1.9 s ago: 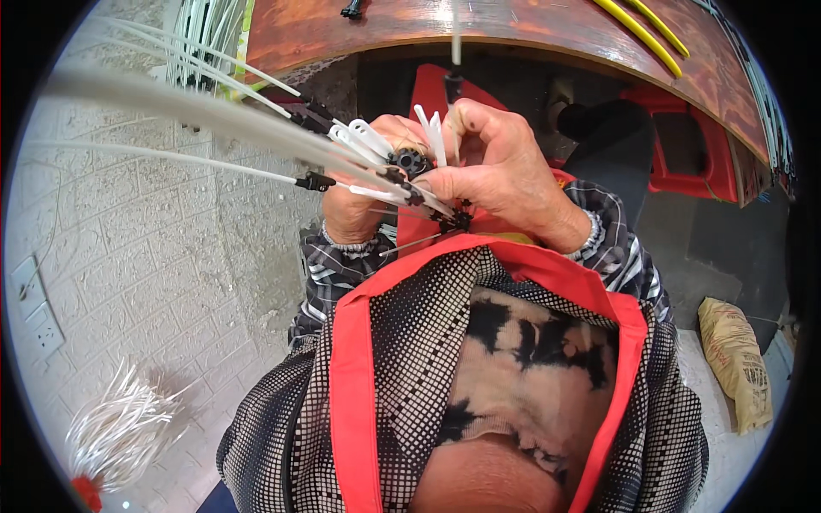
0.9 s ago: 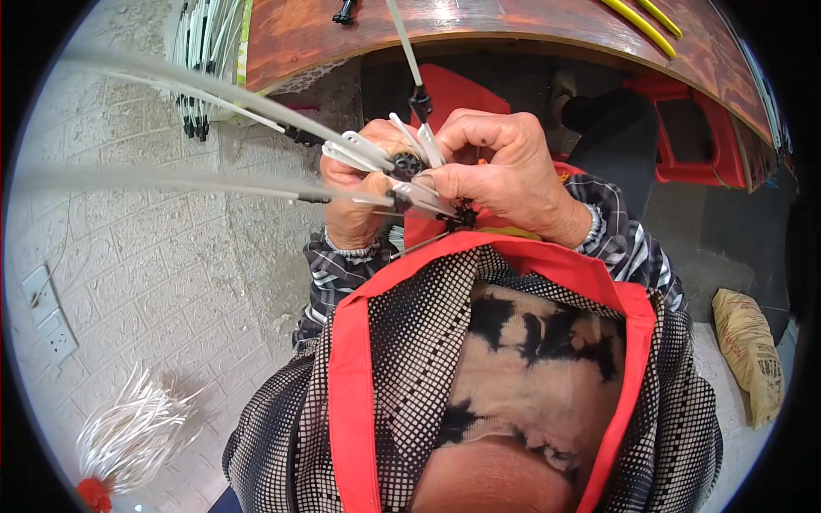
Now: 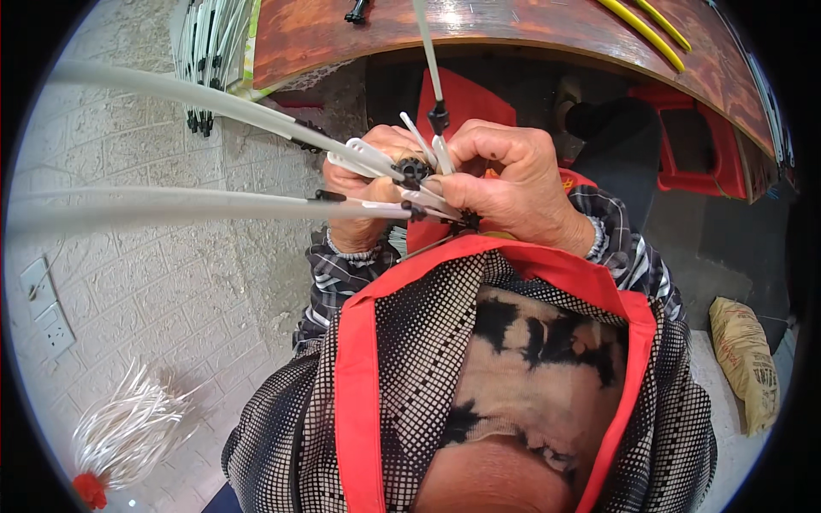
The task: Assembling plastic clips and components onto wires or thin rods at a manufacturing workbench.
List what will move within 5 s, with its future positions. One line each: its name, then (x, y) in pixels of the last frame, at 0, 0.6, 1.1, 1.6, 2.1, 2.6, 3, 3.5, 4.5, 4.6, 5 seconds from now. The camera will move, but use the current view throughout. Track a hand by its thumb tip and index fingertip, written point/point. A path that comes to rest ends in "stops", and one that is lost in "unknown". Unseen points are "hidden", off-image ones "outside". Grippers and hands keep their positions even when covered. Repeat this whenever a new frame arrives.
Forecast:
umbrella rib assembly with white rods and black hubs: (403, 177) (406, 177) (402, 185) (402, 169) (432, 154) (454, 159) (461, 160) (448, 164) (444, 170) stops
left hand: (407, 180)/(415, 164) (417, 177)/(418, 161) (406, 191)/(409, 173) (399, 174)/(394, 155) (427, 161)/(421, 142) (365, 174)/(431, 108) (429, 184)/(457, 129) (433, 166)/(440, 119) (425, 173)/(426, 148) (429, 174)/(425, 152) (421, 180)/(414, 166)
right hand: (441, 186)/(442, 175) (437, 190)/(436, 175) (426, 198)/(439, 183) (429, 188)/(433, 171) (439, 178)/(466, 162) (476, 192)/(489, 157) (460, 173)/(479, 146) (468, 202)/(476, 161) (448, 204)/(464, 177) stops

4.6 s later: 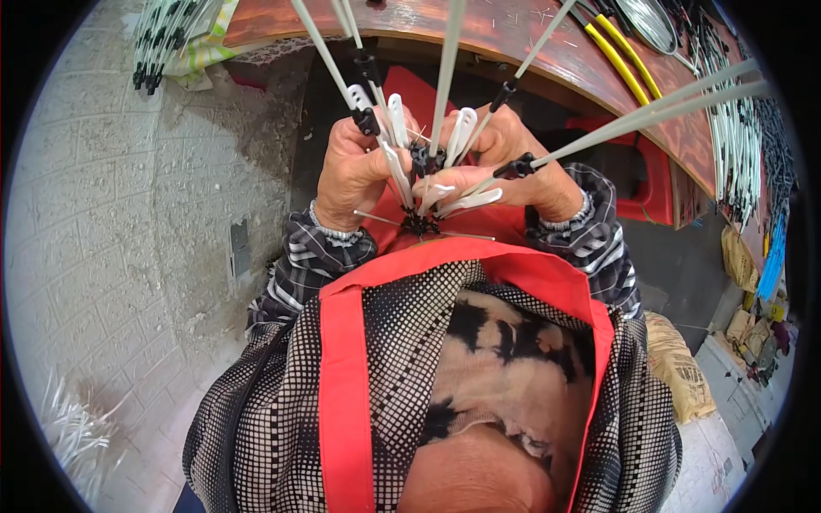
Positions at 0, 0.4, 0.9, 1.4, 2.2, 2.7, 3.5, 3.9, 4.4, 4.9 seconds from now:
left hand: (411, 159)/(407, 138) (401, 165)/(393, 150) (412, 160)/(406, 142) (414, 159)/(405, 143) (402, 163)/(407, 151) (399, 173)/(410, 153) (407, 154)/(403, 135) (405, 165)/(409, 150) (398, 157)/(407, 126) (401, 145)/(407, 93)
right hand: (428, 191)/(443, 167) (428, 192)/(444, 163) (430, 190)/(452, 164) (431, 190)/(470, 168) (431, 198)/(445, 171) (432, 197)/(451, 174) (432, 188)/(452, 163) (437, 205)/(458, 179) (433, 198)/(423, 152) (425, 172)/(422, 151)

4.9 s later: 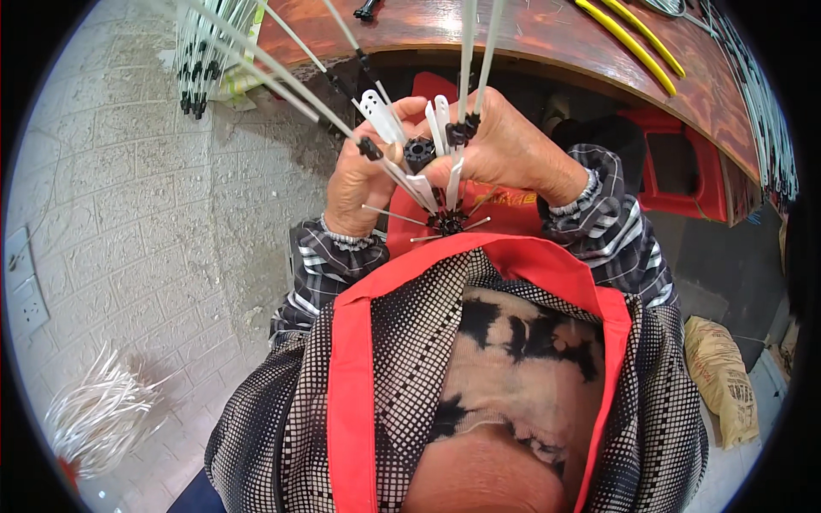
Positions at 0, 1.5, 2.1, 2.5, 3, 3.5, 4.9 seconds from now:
left hand: (402, 151)/(415, 101) (421, 169)/(406, 135) (410, 160)/(401, 141) (412, 174)/(398, 147) (413, 179)/(406, 150) (401, 178)/(406, 156) (407, 180)/(411, 143)
right hand: (430, 174)/(429, 154) (420, 177)/(414, 149) (420, 172)/(451, 148) (437, 187)/(436, 165) stops

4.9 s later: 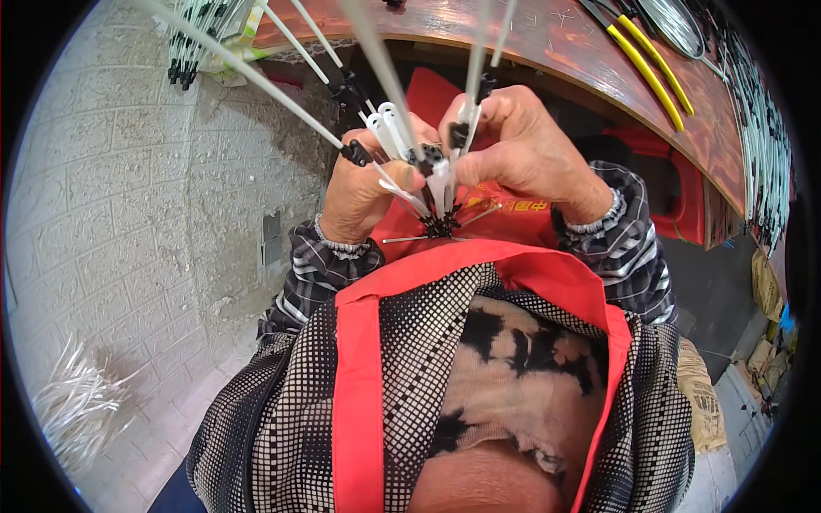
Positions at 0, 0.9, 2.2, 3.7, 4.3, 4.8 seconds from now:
umbrella rib assembly with white rods and black hubs: (418, 159) (383, 176) (363, 193) (366, 201) (366, 180) (369, 189)
left hand: (417, 175)/(422, 135) (349, 180)/(404, 149) (330, 196)/(383, 190) (335, 207)/(388, 195) (348, 186)/(391, 165) (361, 201)/(392, 189)
right hand: (448, 178)/(452, 161) (447, 182)/(440, 160) (385, 146)/(402, 163) (398, 167)/(411, 177) (428, 172)/(416, 151) (417, 185)/(404, 154)

